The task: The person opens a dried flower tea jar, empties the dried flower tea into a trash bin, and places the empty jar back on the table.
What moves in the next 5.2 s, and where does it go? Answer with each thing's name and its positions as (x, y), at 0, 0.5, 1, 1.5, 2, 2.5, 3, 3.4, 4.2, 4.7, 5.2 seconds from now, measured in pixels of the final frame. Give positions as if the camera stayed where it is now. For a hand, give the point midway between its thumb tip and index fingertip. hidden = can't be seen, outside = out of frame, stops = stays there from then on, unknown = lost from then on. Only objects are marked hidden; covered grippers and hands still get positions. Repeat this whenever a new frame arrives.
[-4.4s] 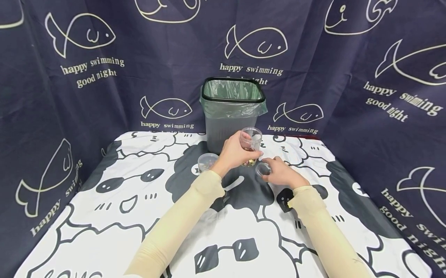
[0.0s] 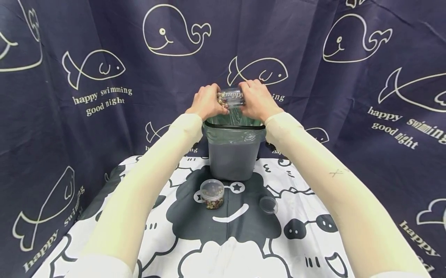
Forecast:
tall clear plastic jar: (231, 98) (232, 104) (233, 103) (234, 99) (235, 95) (236, 94) (237, 85) (238, 94) (240, 101) (242, 90) (240, 92)
left hand: (228, 101) (229, 103) (232, 102) (238, 94) (241, 86) (241, 83) (238, 78) (237, 95) (244, 110) (247, 99) (247, 101)
right hand: (246, 96) (245, 105) (243, 109) (242, 108) (238, 107) (238, 105) (248, 94) (254, 93) (246, 92) (263, 89) (275, 131)

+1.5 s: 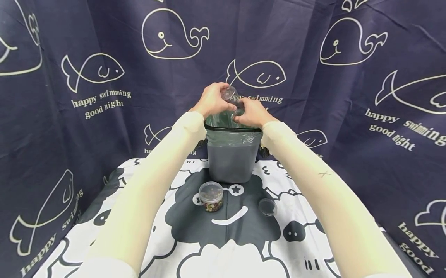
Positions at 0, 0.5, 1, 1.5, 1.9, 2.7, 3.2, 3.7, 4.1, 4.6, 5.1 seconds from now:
tall clear plastic jar: (233, 101) (234, 98) (234, 97) (235, 88) (237, 97) (238, 105) (239, 94) (236, 97) (239, 124) (250, 171) (249, 188)
left hand: (236, 96) (239, 89) (239, 86) (236, 81) (235, 97) (242, 113) (245, 102) (245, 104) (250, 129) (257, 175) (256, 192)
right hand: (240, 111) (236, 109) (237, 108) (246, 97) (252, 96) (244, 94) (261, 91) (273, 133) (271, 163) (267, 187) (264, 202)

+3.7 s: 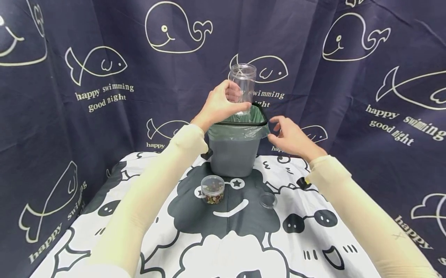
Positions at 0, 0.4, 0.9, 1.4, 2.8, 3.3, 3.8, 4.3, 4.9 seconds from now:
tall clear plastic jar: (242, 89) (244, 115) (254, 162) (251, 180) (251, 189) (250, 188) (249, 193) stops
left hand: (248, 98) (253, 123) (259, 168) (257, 185) (255, 196) (253, 186) (232, 162) (213, 161) (214, 185)
right hand: (275, 128) (272, 157) (268, 181) (265, 195) (267, 201) (269, 190) (268, 146) (229, 158) (216, 172)

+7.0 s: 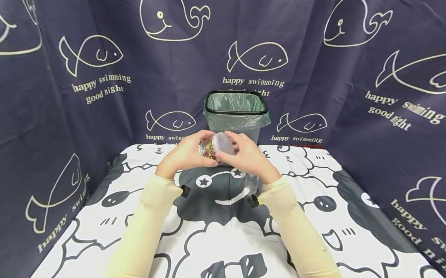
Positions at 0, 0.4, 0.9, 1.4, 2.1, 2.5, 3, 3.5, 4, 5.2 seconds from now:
short clear jar of dried flower tea: (211, 148) (212, 148) (216, 150) (218, 151) stops
left hand: (220, 149) (221, 148) (225, 150) (226, 152) (227, 151) (228, 150) (227, 151) (227, 154) stops

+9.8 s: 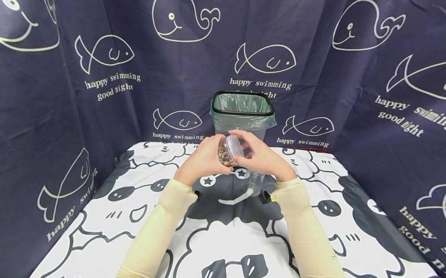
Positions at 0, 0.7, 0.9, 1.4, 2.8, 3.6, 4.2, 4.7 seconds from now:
short clear jar of dried flower tea: (226, 153) (226, 153) (226, 153) (226, 152) (215, 142) (207, 134) stops
wide clear round lid: (234, 148) (235, 149) (236, 149) (236, 149) (242, 147) (227, 161) (220, 176) (220, 183)
left hand: (233, 157) (233, 157) (233, 157) (233, 157) (221, 144) (213, 137) stops
right hand: (235, 146) (238, 148) (238, 149) (239, 149) (244, 145) (229, 161) (222, 176) (222, 184)

